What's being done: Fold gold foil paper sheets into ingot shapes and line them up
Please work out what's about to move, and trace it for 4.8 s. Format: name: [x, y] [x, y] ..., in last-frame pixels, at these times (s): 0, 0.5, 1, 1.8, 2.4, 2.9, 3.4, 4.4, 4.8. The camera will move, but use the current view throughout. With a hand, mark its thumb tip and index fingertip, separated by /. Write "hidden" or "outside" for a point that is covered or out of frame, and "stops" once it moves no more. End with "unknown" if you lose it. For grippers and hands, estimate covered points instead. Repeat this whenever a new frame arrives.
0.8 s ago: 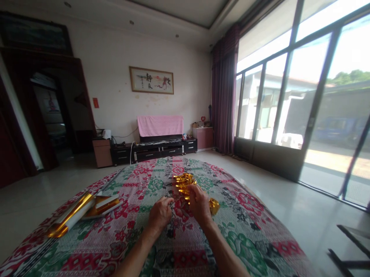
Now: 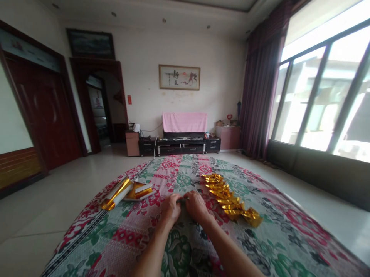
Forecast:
gold foil paper sheet: [143, 189] [143, 189] [143, 189] [147, 188] [147, 186] [148, 185] [154, 182] [177, 193] [176, 190]
left hand: [177, 204]/[184, 198] [170, 194]/[175, 190] [143, 188]/[145, 179] [141, 186]/[141, 187] [141, 185]/[144, 183] [141, 183]/[144, 179] [147, 177]/[151, 172] [171, 186]/[173, 178] [173, 182]/[172, 182]
right hand: [190, 200]/[183, 198] [186, 196]/[180, 195] [186, 196]/[180, 196] [186, 196]/[180, 196] [185, 195]/[180, 195] [186, 196]/[180, 195] [186, 192]/[181, 191] [183, 192]/[178, 185] [182, 193]/[177, 185]

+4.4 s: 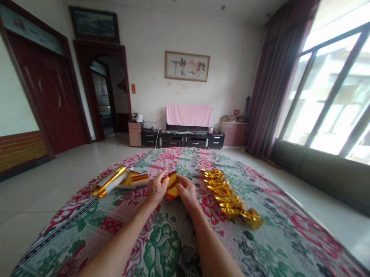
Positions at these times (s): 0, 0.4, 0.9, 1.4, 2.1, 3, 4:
gold foil paper sheet: [172, 185] [170, 183] [170, 181] [165, 172] [179, 181] [180, 183] [174, 185]
left hand: [167, 178]/[169, 170] [169, 174]/[168, 173] [171, 177]/[170, 177] [164, 170]/[162, 171] [175, 178]/[176, 182] [174, 181]/[174, 183] [173, 177]/[172, 178]
right hand: [178, 185]/[174, 177] [177, 186]/[173, 177] [177, 184]/[178, 176] [181, 177]/[174, 181] [182, 177]/[176, 175] [186, 175]/[180, 173] [179, 183]/[176, 176]

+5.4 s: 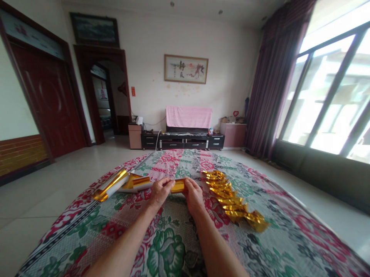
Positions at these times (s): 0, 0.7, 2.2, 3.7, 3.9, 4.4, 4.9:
gold foil paper sheet: [179, 186] [179, 186] [181, 187] [181, 187] [181, 188] [178, 195] [179, 196]
left hand: [174, 182]/[174, 185] [174, 181]/[175, 183] [175, 182]/[176, 184] [175, 183]/[176, 186] [175, 183]/[176, 186] [172, 190]/[172, 193] [171, 191]/[172, 194]
right hand: [186, 180]/[185, 178] [186, 180]/[186, 178] [188, 180]/[187, 179] [189, 181]/[187, 182] [189, 182]/[187, 182] [187, 189]/[184, 190] [187, 190]/[185, 192]

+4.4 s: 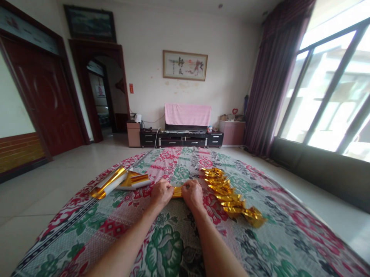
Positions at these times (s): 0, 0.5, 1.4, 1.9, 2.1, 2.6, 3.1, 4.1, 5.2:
left hand: [171, 187]/[171, 190] [170, 188]/[171, 191] [171, 188]/[171, 186] [172, 189]/[172, 191] [172, 191]/[172, 191] [173, 192]/[172, 191] [172, 196]/[172, 192] [176, 196]/[172, 193] [168, 199]/[172, 194]
right hand: [186, 186]/[183, 187] [186, 187]/[183, 189] [185, 188]/[183, 188] [185, 188]/[183, 190] [183, 191]/[182, 191] [181, 194]/[182, 192] [182, 195]/[182, 191] [181, 195]/[182, 191] [186, 195]/[182, 193]

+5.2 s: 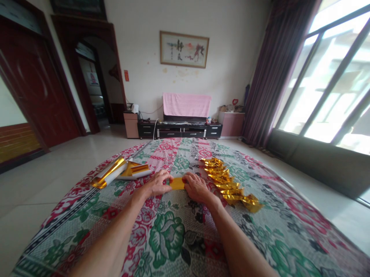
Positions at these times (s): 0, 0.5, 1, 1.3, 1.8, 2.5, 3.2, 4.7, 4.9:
left hand: [169, 188]/[173, 183] [174, 184]/[173, 182] [177, 187]/[173, 182] [177, 187]/[173, 183] [175, 187]/[172, 182] [174, 188]/[173, 182] [170, 187]/[173, 174] [175, 173]/[178, 172] [175, 174]/[178, 174]
right hand: [187, 184]/[183, 182] [185, 183]/[182, 182] [182, 186]/[183, 182] [182, 186]/[183, 182] [185, 185]/[183, 182] [185, 185]/[184, 183] [185, 185]/[184, 177] [182, 180]/[182, 170] [182, 178]/[179, 173]

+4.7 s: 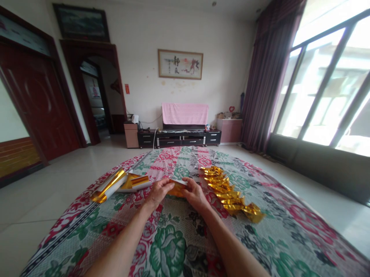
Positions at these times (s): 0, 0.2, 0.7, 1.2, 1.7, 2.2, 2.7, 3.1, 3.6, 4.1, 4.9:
gold foil paper sheet: [177, 189] [177, 190] [178, 194] [177, 195] [180, 190] [180, 189] [180, 189] [179, 189] [179, 188] [178, 181] [183, 182]
right hand: [181, 190]/[181, 180] [181, 189]/[179, 183] [181, 190]/[179, 190] [181, 189]/[178, 193] [184, 183]/[182, 184] [185, 182]/[182, 185] [186, 182]/[182, 184] [184, 184]/[183, 179] [187, 181]/[184, 180] [184, 183]/[179, 180] [187, 180]/[183, 182]

